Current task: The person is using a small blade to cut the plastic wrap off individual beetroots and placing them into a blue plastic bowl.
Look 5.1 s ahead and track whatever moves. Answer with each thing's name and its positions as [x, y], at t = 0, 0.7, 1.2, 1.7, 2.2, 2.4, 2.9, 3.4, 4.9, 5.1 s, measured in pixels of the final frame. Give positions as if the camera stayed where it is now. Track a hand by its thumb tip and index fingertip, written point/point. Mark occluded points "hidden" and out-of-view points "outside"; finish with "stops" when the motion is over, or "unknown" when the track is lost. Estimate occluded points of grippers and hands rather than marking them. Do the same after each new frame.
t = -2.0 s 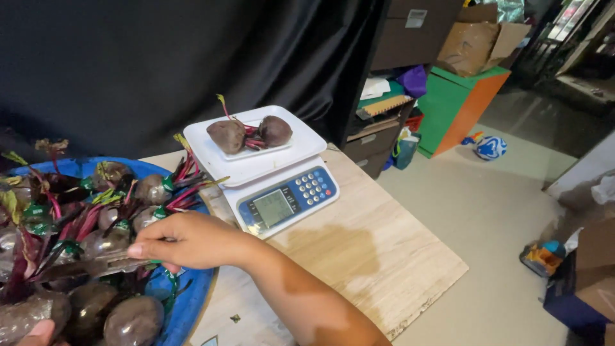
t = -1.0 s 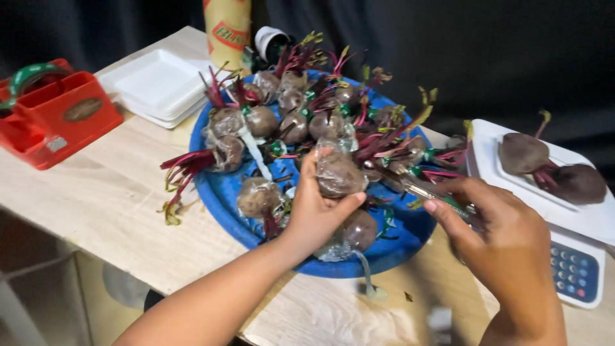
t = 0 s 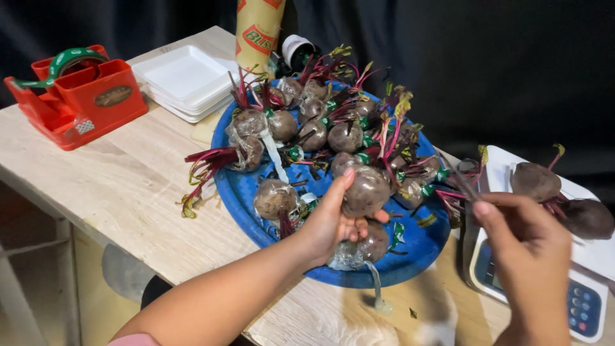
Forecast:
plastic-wrapped beetroot with long stems: [363, 190] [366, 201] [370, 204] [373, 201] [371, 206] [370, 204] [356, 191] [367, 198] [383, 211] [382, 212]
utility knife with green slider: [466, 187] [448, 208] [445, 217] [441, 214] [429, 221] [433, 231] [454, 209] [473, 193] [463, 217] [463, 224]
left hand: [349, 173]/[383, 197] [352, 174]/[383, 217] [361, 179]/[376, 221] [377, 199]/[370, 187] [373, 196]/[371, 194] [379, 202]/[372, 191] [369, 191]/[339, 175] [370, 195]/[364, 190] [374, 207]/[374, 222] [373, 209]/[367, 219]
right hand: [482, 205]/[484, 202] [461, 208]/[452, 217] [458, 226]/[452, 225] [451, 221]/[446, 226] [433, 213]/[432, 235] [432, 212]/[434, 236] [464, 213]/[462, 225] [485, 203]/[479, 208] [481, 227]/[473, 225] [481, 232]/[474, 235]

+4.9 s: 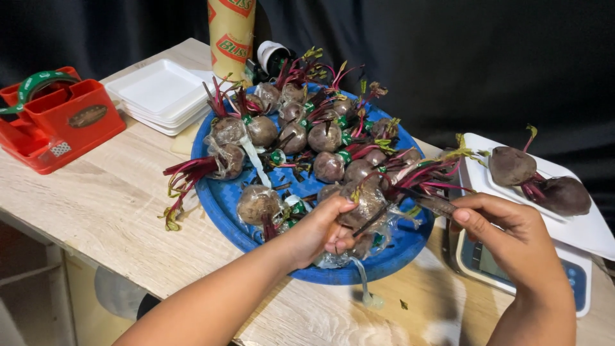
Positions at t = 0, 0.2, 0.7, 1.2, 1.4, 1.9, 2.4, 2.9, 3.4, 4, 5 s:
plastic-wrapped beetroot with long stems: [362, 206] [361, 207] [361, 204] [353, 193] [352, 191] [337, 178] [338, 179] [338, 183] [288, 176] [321, 183] [345, 207]
utility knife with green slider: [440, 205] [441, 211] [436, 215] [416, 202] [409, 204] [442, 202] [425, 198] [403, 212] [441, 203] outside [425, 246]
left hand: [354, 202]/[355, 218] [352, 205]/[348, 215] [348, 205]/[358, 189] [350, 201]/[351, 182] [350, 198]/[353, 187] [355, 199]/[331, 155] [357, 201]/[328, 156] [356, 206]/[332, 162] [276, 170]/[299, 198] [298, 175]/[323, 180] [313, 173]/[362, 199]
right hand: [458, 213]/[450, 212] [459, 218]/[453, 221] [450, 219]/[446, 227] [430, 208]/[423, 207] [421, 205]/[410, 211] [449, 198]/[442, 198] [422, 207]/[431, 199] [396, 220]/[410, 206] [442, 223]/[455, 205] outside [427, 250]/[435, 238]

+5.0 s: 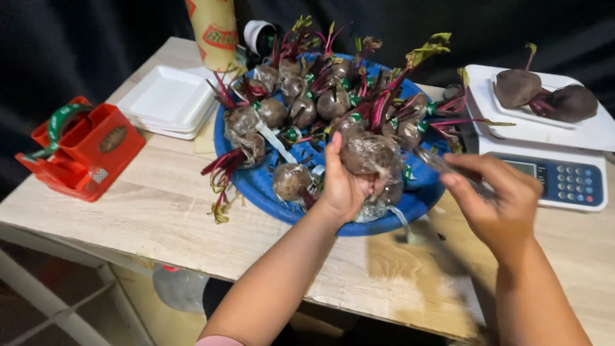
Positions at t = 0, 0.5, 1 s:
plastic-wrapped beetroot with long stems: [369, 157] [381, 157] [383, 152]
utility knife with green slider: [447, 170] [438, 172] [457, 163]
left hand: [334, 134]/[382, 146] [363, 149]/[379, 159] [382, 157]/[371, 134]
right hand: [449, 173]/[453, 161] [444, 178]/[441, 169] [459, 167]/[459, 160]

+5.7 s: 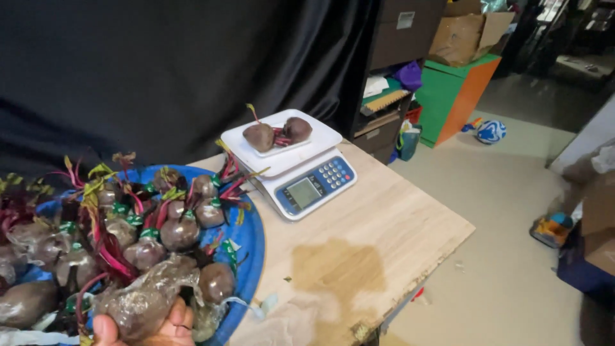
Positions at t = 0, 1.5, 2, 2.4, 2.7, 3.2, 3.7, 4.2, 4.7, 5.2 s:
plastic-wrapped beetroot with long stems: [137, 308] [114, 308] [140, 296] [159, 281] [145, 287] [154, 285] stops
utility knife with green slider: hidden hidden hidden hidden [209, 198] [235, 239] [238, 255] [236, 256] [239, 260] [240, 259]
left hand: [94, 320]/[149, 284] [78, 320]/[116, 304] [111, 309]/[129, 293] [154, 277]/[145, 272] [173, 280]/[120, 280] [186, 276]/[124, 290] [182, 277]/[123, 296] stops

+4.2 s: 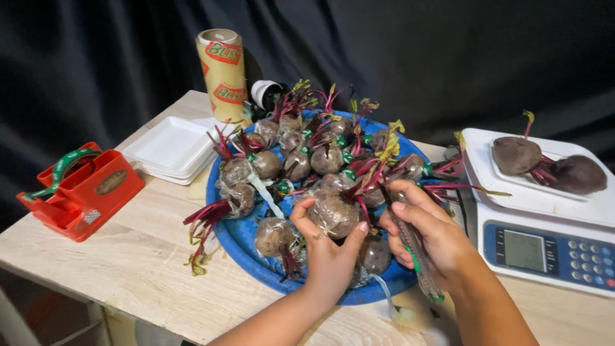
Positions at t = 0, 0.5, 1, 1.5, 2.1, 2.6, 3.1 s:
plastic-wrapped beetroot with long stems: [335, 213] [333, 213] [334, 213] [343, 216] [347, 220] [361, 229] [351, 220]
utility knife with green slider: [411, 246] [412, 252] [413, 252] [407, 240] [420, 201] [442, 236] [445, 236]
left hand: [360, 223]/[316, 203] [359, 224]/[315, 202] [361, 224]/[316, 202] [367, 228]/[326, 200] [348, 226]/[337, 205] [353, 224]/[350, 209] [359, 233]/[339, 202]
right hand: [394, 206]/[385, 192] [395, 207]/[387, 193] [392, 203]/[388, 194] [391, 198]/[392, 194] [405, 205]/[410, 180] [422, 199]/[399, 182] [424, 196]/[411, 181]

